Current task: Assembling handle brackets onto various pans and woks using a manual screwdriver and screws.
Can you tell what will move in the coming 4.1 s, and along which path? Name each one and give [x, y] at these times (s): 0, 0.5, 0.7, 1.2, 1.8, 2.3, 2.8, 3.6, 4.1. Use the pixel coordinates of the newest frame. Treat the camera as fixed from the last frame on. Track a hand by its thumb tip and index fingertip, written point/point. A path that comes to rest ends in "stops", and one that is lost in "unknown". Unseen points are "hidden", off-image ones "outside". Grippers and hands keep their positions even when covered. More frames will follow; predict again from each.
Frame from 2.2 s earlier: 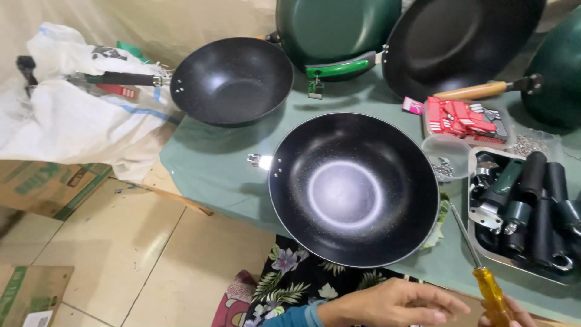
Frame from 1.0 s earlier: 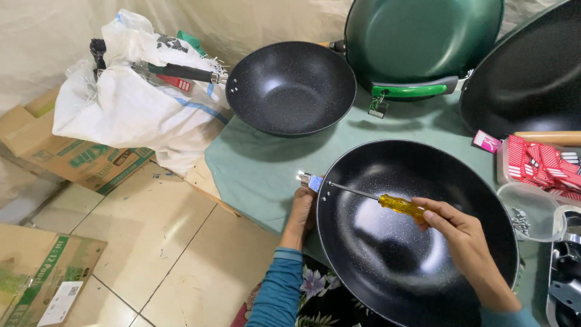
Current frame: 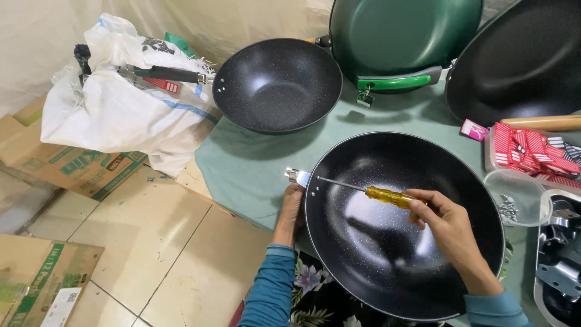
left hand: [313, 192]/[315, 184] [311, 189]/[309, 189] [310, 191]/[308, 189] stops
right hand: [414, 202]/[406, 193] [417, 201]/[413, 186] [415, 204]/[412, 186] [416, 204]/[411, 195] [413, 205]/[410, 193] [420, 197]/[408, 195] [421, 203]/[416, 187] [415, 204]/[408, 194] [416, 203]/[411, 189]

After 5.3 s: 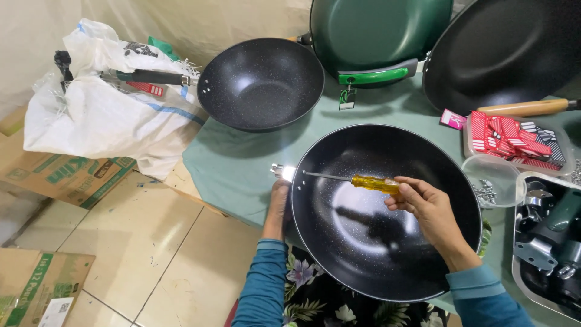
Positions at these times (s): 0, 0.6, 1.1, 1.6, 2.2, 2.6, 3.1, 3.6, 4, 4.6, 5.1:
right hand: [401, 186]/[395, 178] [399, 187]/[396, 174] [402, 187]/[399, 175] [393, 198]/[391, 179] [398, 184]/[390, 182] [397, 196]/[394, 179] [394, 196]/[393, 176] [395, 194]/[394, 176] [395, 187]/[390, 183] [394, 190]/[390, 183] [394, 192]/[390, 185]

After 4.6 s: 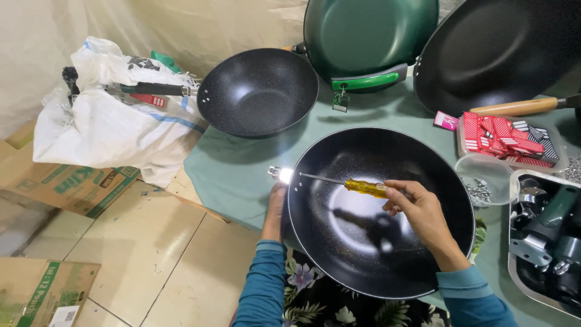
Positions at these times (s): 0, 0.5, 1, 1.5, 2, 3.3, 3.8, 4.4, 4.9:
right hand: [390, 191]/[387, 184] [390, 192]/[387, 186] [389, 191]/[384, 186] [393, 191]/[386, 183] [395, 190]/[388, 183] [394, 202]/[393, 183] [395, 193]/[388, 187] [391, 200]/[388, 183] [394, 193]/[387, 188]

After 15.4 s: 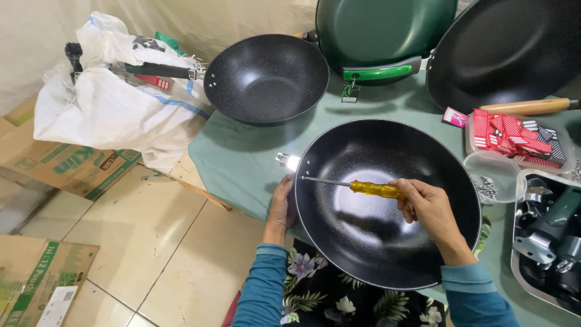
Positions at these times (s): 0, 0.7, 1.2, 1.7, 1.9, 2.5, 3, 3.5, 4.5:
right hand: [401, 180]/[391, 186] [401, 186]/[396, 179] [400, 184]/[391, 184] [397, 185]/[389, 181] [394, 191]/[391, 176] [399, 185]/[392, 182] [396, 193]/[393, 182] [395, 196]/[390, 179] [395, 190]/[392, 185]

